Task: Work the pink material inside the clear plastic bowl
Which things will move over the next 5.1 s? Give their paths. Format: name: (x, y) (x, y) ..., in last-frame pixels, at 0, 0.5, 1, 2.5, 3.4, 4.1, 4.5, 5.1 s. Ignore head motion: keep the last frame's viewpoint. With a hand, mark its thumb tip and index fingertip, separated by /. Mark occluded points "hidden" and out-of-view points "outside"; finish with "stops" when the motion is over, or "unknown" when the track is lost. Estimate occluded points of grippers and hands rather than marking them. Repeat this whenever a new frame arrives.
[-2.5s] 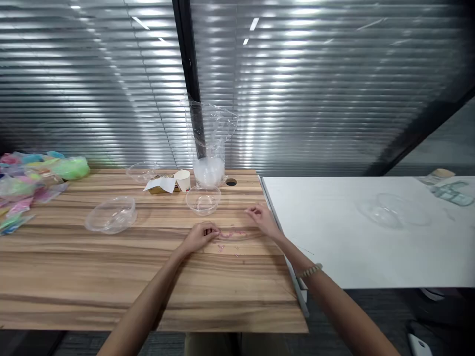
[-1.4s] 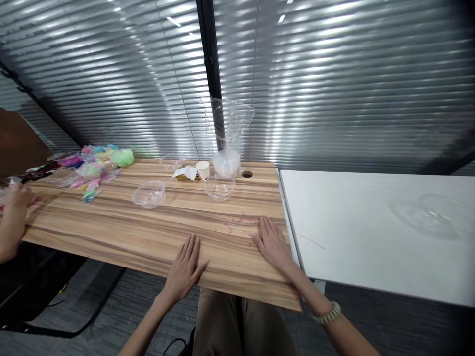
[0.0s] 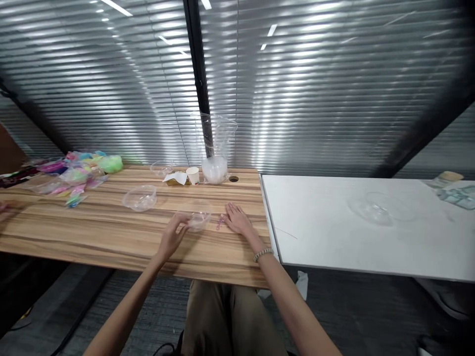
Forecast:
clear round plastic bowl: (197, 217) (193, 260) (216, 321) (203, 313) (167, 319) (227, 241) (242, 223) (238, 205)
small pink beads: (220, 222) hidden hidden (205, 316) (162, 319) (225, 253) (241, 230) hidden
left hand: (189, 225)/(188, 225) (185, 287)/(187, 286) (208, 355)/(204, 353) (196, 345)/(191, 341) outside (222, 271)/(224, 259) (228, 222)/(227, 211) (233, 214)/(227, 198)
right hand: (222, 216)/(226, 205) (215, 224)/(217, 212) (219, 222)/(217, 215) (194, 284)/(186, 278) (150, 351)/(142, 344) (273, 320)/(265, 302) (255, 225)/(258, 212) (237, 204)/(235, 205)

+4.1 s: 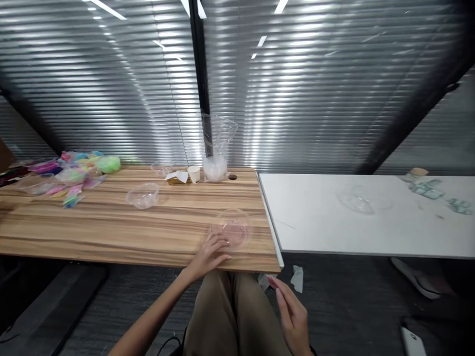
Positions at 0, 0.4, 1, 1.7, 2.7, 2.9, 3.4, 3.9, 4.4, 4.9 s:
clear round plastic bowl: (232, 230) (244, 215) (240, 199) (241, 200) (237, 200) stops
small pink beads: (234, 237) (244, 221) hidden hidden (239, 204) stops
left hand: (229, 257)/(230, 246) (232, 215)/(229, 205) (236, 208)/(229, 193) (237, 208)/(230, 193) (231, 203)/(224, 193) stops
right hand: (278, 296)/(270, 281) (257, 216)/(259, 205) (239, 199)/(236, 200) (239, 206)/(239, 208) (242, 198)/(240, 200) (243, 198)/(240, 199) (243, 198)/(240, 197) (242, 199)/(240, 199) (243, 198)/(241, 198) (244, 197)/(241, 196)

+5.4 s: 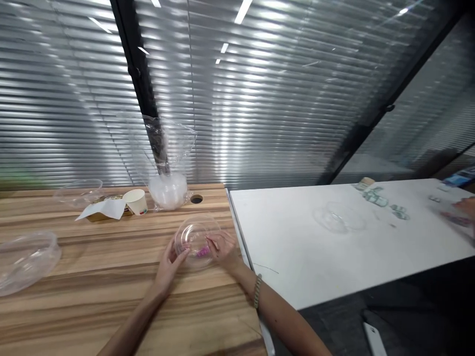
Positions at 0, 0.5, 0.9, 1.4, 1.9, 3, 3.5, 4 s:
left hand: (189, 247)/(182, 231) (190, 248)/(183, 231) (189, 248)/(182, 233) (185, 250)/(180, 236) (189, 250)/(182, 235) (194, 258)/(184, 231) stops
right hand: (210, 239)/(208, 239) (209, 242)/(207, 242) (208, 244)/(201, 241) (211, 242)/(206, 240) (211, 242)/(206, 242) (210, 239)/(206, 239) (204, 250)/(204, 249) (203, 248)/(202, 251)

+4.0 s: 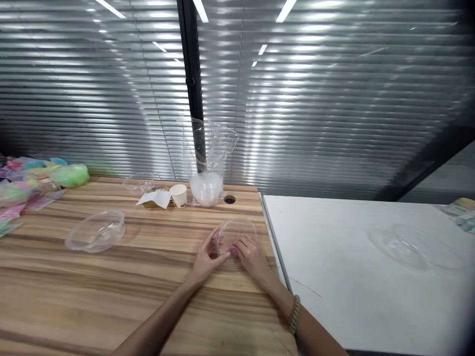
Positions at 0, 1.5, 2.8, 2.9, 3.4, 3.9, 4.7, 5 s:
clear round plastic bowl: (237, 242) (232, 235) (235, 243) (233, 238) (233, 238) (231, 236) (214, 231) (210, 229)
small pink beads: (233, 250) (233, 250) (233, 262) (233, 258) (233, 256) (233, 255) (220, 247) (218, 245)
left hand: (228, 254)/(219, 228) (224, 244)/(215, 224) (218, 241)/(220, 226) (216, 238)/(218, 223) (217, 237)/(218, 222) (215, 237)/(215, 223) (201, 236)/(197, 221) (198, 234)/(195, 220)
right hand: (234, 247)/(232, 249) (246, 238)/(235, 229) (254, 266)/(261, 270) (254, 261)/(263, 270) (262, 256)/(262, 258) (255, 255)/(259, 258) (234, 269)/(241, 260) (235, 267)/(241, 261)

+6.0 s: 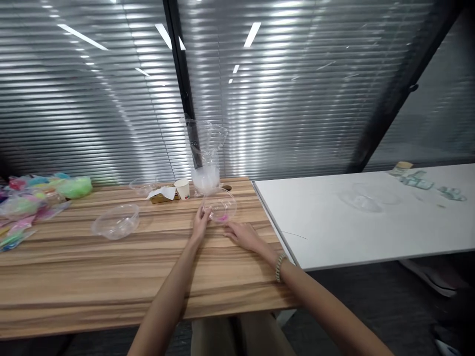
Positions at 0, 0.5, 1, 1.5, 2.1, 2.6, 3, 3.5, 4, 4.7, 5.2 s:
clear round plastic bowl: (220, 207) (224, 209) (223, 209) (218, 208) (222, 209) (224, 210) (225, 211) (224, 212) (222, 211) (223, 214) (222, 217)
left hand: (210, 208)/(205, 199) (213, 206)/(209, 199) (212, 204)/(210, 198) (207, 204)/(206, 199) (210, 209)/(207, 202) (215, 214)/(214, 205) (217, 215)/(212, 202) (216, 216)/(210, 203) (215, 213)/(209, 203) (211, 210)/(215, 208) (205, 209)/(210, 207)
right hand: (225, 233)/(224, 226) (226, 232)/(225, 231) (229, 227)/(226, 223) (228, 226)/(230, 225) (249, 200)/(245, 201) (228, 210)/(226, 213) (228, 214)/(223, 216) (224, 221)/(220, 220) (218, 225)/(221, 222) (216, 224)/(221, 224) (213, 234)/(220, 236)

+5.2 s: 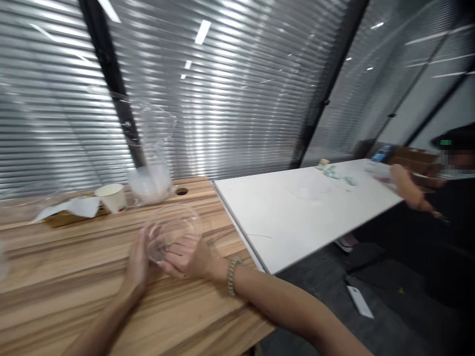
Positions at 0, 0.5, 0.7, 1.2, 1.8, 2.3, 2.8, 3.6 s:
clear round plastic bowl: (174, 234) (174, 236) (179, 238) (185, 235) stops
left hand: (145, 229)/(156, 223) (152, 233)/(154, 225) (155, 235)/(157, 225) (161, 234)/(162, 222) stops
right hand: (158, 266)/(171, 264) (166, 251)/(169, 253) (175, 251)/(174, 251) stops

